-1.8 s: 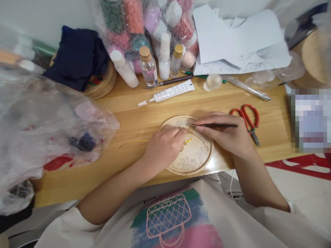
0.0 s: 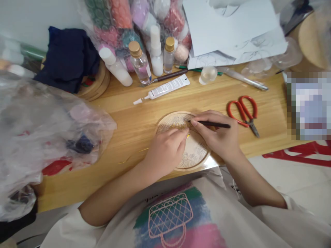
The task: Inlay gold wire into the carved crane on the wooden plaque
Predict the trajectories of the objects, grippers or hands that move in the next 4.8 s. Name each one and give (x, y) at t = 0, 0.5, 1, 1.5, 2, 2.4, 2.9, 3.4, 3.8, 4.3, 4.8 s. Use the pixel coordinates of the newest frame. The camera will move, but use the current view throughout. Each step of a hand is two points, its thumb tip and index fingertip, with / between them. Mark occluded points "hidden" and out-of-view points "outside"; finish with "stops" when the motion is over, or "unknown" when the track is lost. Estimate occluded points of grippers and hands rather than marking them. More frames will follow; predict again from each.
black tweezers: (209, 124) (211, 124) (231, 121) (226, 125) (213, 127) stops
red-handled scissors: (246, 115) (246, 115) (246, 115) (246, 115) (244, 111) (245, 109) (237, 108) (226, 107) (211, 106) (207, 107) (220, 104)
left hand: (183, 135)/(191, 132) (182, 134)/(186, 127) stops
right hand: (192, 121)/(191, 123) (192, 121)/(191, 123) (204, 118)/(205, 116) (226, 117)/(215, 115) (239, 114)/(243, 104) (236, 114)/(243, 112) unknown

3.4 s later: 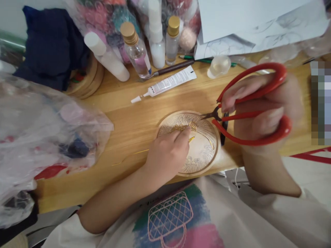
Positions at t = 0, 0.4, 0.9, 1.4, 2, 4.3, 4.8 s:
red-handled scissors: (246, 112) (233, 114) (227, 115) (245, 111) (226, 119) (223, 120) (233, 120)

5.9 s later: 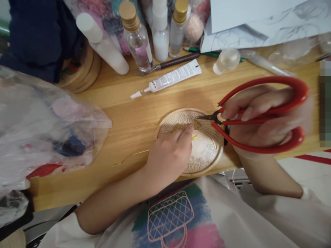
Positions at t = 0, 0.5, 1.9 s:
right hand: (300, 122)/(243, 124) (289, 120)/(238, 122) unknown

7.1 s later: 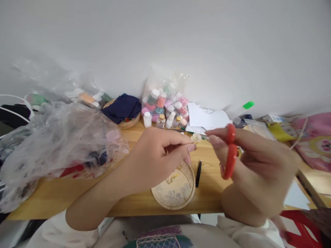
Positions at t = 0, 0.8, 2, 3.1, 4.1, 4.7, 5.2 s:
red-handled scissors: hidden (251, 154) (200, 163) (198, 165) (208, 155) (214, 153) (214, 153)
thin gold wire strand: (197, 142) hidden hidden (171, 146) stops
left hand: (188, 145)/(188, 164) (181, 142)/(181, 152) (176, 157)/(179, 157) (180, 159)/(181, 162) (181, 163)/(179, 165) (183, 165)/(180, 168) (179, 160)/(175, 165)

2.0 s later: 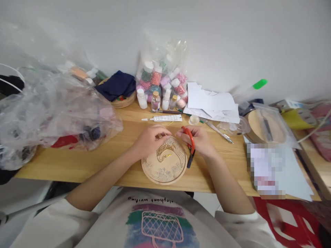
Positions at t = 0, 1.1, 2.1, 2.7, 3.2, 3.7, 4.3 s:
red-handled scissors: (190, 141) (188, 143) (204, 138) (211, 137) stops
left hand: (168, 136)/(171, 137) (171, 138)/(171, 141) (172, 142)/(171, 145) (173, 143)/(171, 147) (170, 139)/(167, 144) (151, 121)/(153, 124) (164, 121)/(163, 125)
right hand: (172, 135)/(178, 138) (172, 138)/(178, 142) (204, 136)/(207, 139) (199, 129)/(199, 128) (197, 125)/(196, 128) (181, 129)/(182, 136) (180, 131)/(180, 137)

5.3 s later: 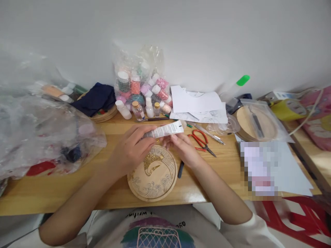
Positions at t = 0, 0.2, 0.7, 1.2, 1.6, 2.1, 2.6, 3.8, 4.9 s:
white glue tube: (167, 130) (172, 133) (177, 134) (178, 134) (183, 134) (175, 137) stops
small white glue cap: hidden hidden (148, 145) (149, 144) (147, 143) (144, 139) (145, 140) stops
left hand: (154, 141)/(155, 144) (156, 146)/(158, 150) (150, 150)/(152, 154) (150, 149)/(150, 151) (148, 147)/(146, 150) (146, 144)/(145, 146) (147, 145)/(145, 148) stops
right hand: (168, 134)/(162, 138) (178, 125)/(168, 133) (181, 124)/(172, 131) (186, 121)/(177, 130) (175, 125)/(178, 135) (165, 131)/(169, 141) (165, 131)/(168, 141) (165, 132)/(169, 141) (163, 134)/(168, 142)

